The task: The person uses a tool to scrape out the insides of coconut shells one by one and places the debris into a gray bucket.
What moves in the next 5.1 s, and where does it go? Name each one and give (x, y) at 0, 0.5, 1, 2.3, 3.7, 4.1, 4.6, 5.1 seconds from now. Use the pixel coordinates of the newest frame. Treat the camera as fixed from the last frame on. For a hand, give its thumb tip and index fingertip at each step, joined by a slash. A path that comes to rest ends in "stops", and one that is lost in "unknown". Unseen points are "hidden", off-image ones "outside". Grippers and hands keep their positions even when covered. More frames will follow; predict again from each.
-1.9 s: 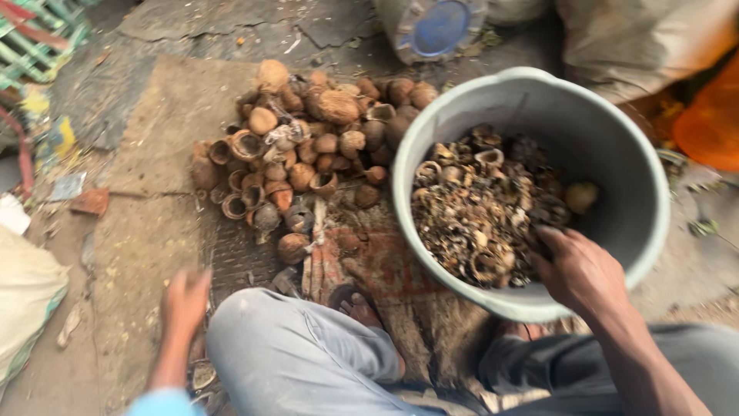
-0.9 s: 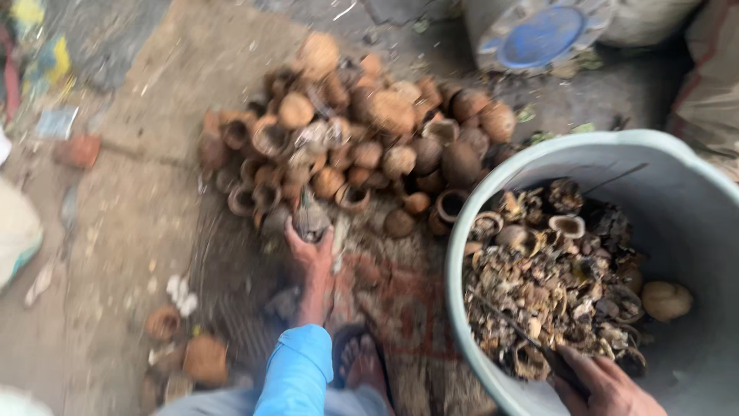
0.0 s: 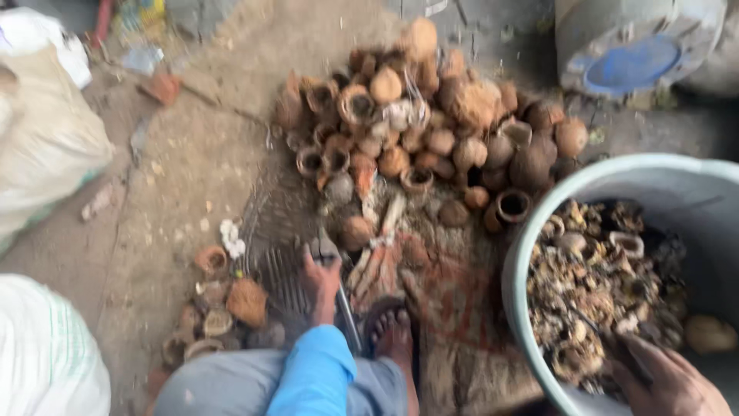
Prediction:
metal knife with dark handle: (603, 335) (614, 344) (606, 269) (675, 298) (477, 208) (696, 271) outside (724, 391)
grayish coconut shell half: (323, 248) (332, 249) (412, 240) (502, 289) (460, 244) (554, 294) (694, 362) (641, 312)
left hand: (343, 251)/(307, 235) (345, 250)/(315, 238) (425, 257)/(393, 218) (512, 301)/(478, 260) (429, 239)/(443, 207) (533, 254)/(568, 269) (665, 325)/(697, 334) (628, 278)/(647, 269)
right hand: (613, 370)/(630, 335) (620, 372)/(636, 335) (627, 338)/(620, 318) (645, 337)/(633, 333) (473, 245)/(467, 246) (696, 351)/(694, 342) (713, 388)/(712, 376) outside

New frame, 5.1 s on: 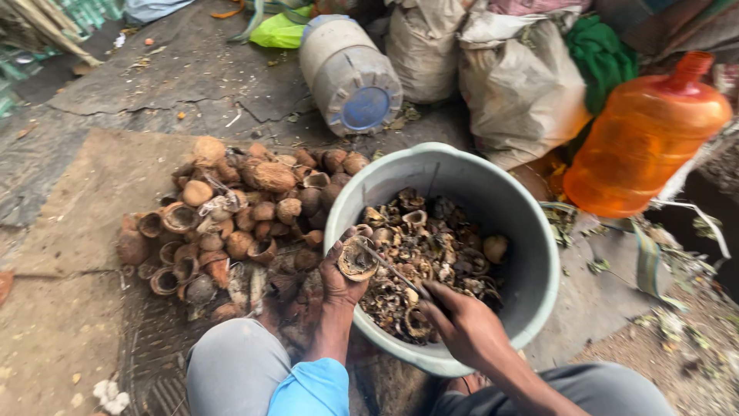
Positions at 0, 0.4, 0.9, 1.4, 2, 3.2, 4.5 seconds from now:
metal knife with dark handle: (404, 280) (397, 300) (405, 305) (416, 301) (406, 299) (407, 305) (419, 291)
grayish coconut shell half: (358, 259) (365, 260) (370, 266) (374, 265) (369, 265) hidden (372, 260)
left hand: (338, 242)/(354, 231) (353, 244)/(365, 237) (363, 247)/(367, 242) (368, 246)/(379, 241) (367, 247)/(369, 238) (374, 253)/(376, 259) (365, 236)/(377, 242)
right hand: (426, 309)/(427, 287) (429, 331)/(422, 305) (423, 319)/(421, 306) (440, 323)/(435, 306) (421, 324)/(423, 306) (413, 306)/(411, 302) (433, 307)/(431, 293)

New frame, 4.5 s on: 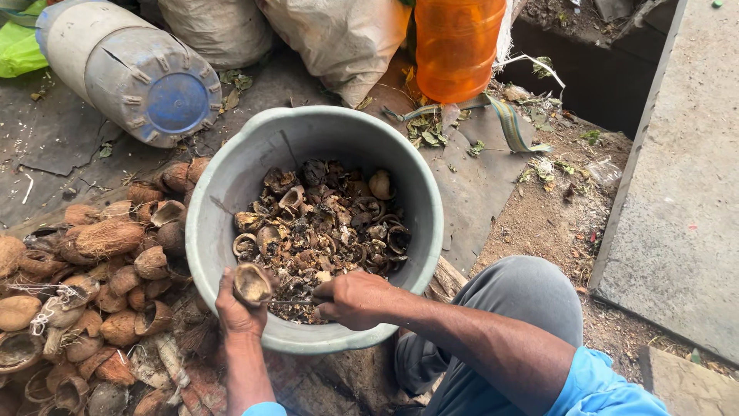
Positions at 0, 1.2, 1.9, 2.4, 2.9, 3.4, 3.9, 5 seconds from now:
metal knife with dark handle: (300, 302) (313, 312) (312, 305) (302, 314) (308, 313) (292, 315) (308, 299) (293, 304)
left hand: (227, 267)/(249, 262) (248, 274)/(255, 260) (261, 274)/(268, 261) (254, 274)/(250, 273) (239, 267)/(254, 259) (237, 269)/(240, 262) (229, 268)/(241, 259) (210, 277)/(244, 263)
right hand: (318, 312)/(317, 292) (330, 322)/(330, 303) (330, 314)/(328, 300) (320, 331)/(329, 326) (323, 324)/(323, 305) (316, 328)/(321, 324) (322, 312)/(325, 300) (329, 323)/(318, 295)

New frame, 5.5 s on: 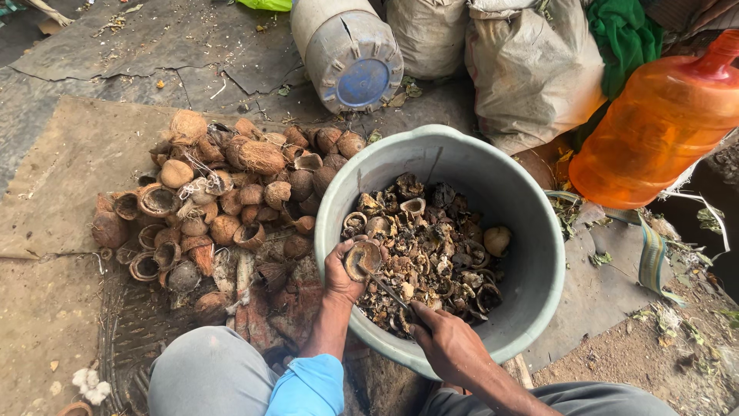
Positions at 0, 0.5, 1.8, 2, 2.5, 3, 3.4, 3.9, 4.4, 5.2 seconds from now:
left hand: (349, 241)/(365, 237) (357, 243)/(366, 239) (368, 244)/(373, 242) (365, 241)/(369, 236) (338, 237)/(359, 231) (336, 238)/(356, 232) (337, 237)/(358, 233) (347, 237)/(363, 237) stops
right hand: (415, 328)/(416, 303) (406, 330)/(408, 306) (416, 320)/(419, 307) (417, 313)/(419, 299) (433, 334)/(426, 305) (432, 338)/(423, 310) (430, 340)/(421, 309) (419, 344)/(417, 320) (417, 333)/(413, 306) (410, 338)/(409, 313)

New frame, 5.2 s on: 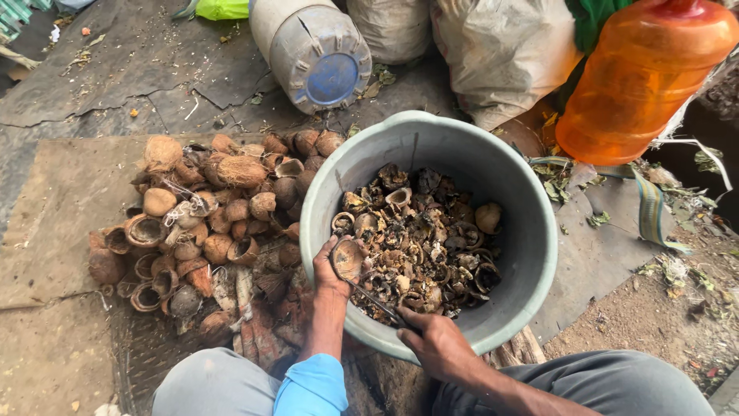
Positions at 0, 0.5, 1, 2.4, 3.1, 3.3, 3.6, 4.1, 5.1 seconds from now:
metal knife with dark handle: (385, 309) (394, 291) (391, 299) (386, 295) (380, 291) (384, 295) (386, 294) (386, 292) (385, 287)
right hand: (401, 332)/(399, 306) (416, 320)/(413, 301) (415, 328)/(409, 300) (403, 311)/(403, 299) (402, 322)/(399, 308) (396, 311)/(395, 295) (389, 302)/(391, 286) (416, 328)/(405, 296) (403, 313)/(405, 309)

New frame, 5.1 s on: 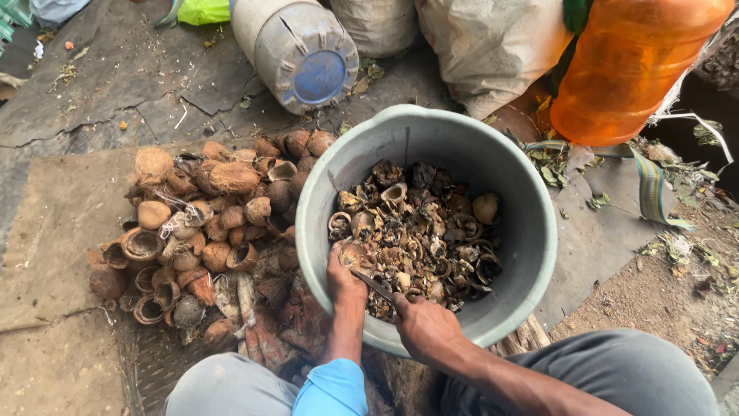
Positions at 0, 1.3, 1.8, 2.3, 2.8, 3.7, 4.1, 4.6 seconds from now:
left hand: (335, 249)/(342, 244) (331, 245)/(342, 238) (341, 248)/(346, 240) (337, 246)/(345, 241) (336, 250)/(341, 248) (345, 249)/(347, 238) (325, 245)/(344, 239) (344, 244)/(358, 240)
right hand: (400, 314)/(403, 310) (396, 310)/(399, 296) (398, 308)/(401, 296) (386, 304)/(380, 307) (392, 304)/(393, 310) (399, 314)/(412, 309) (400, 303)/(413, 306) (403, 312)/(416, 310)

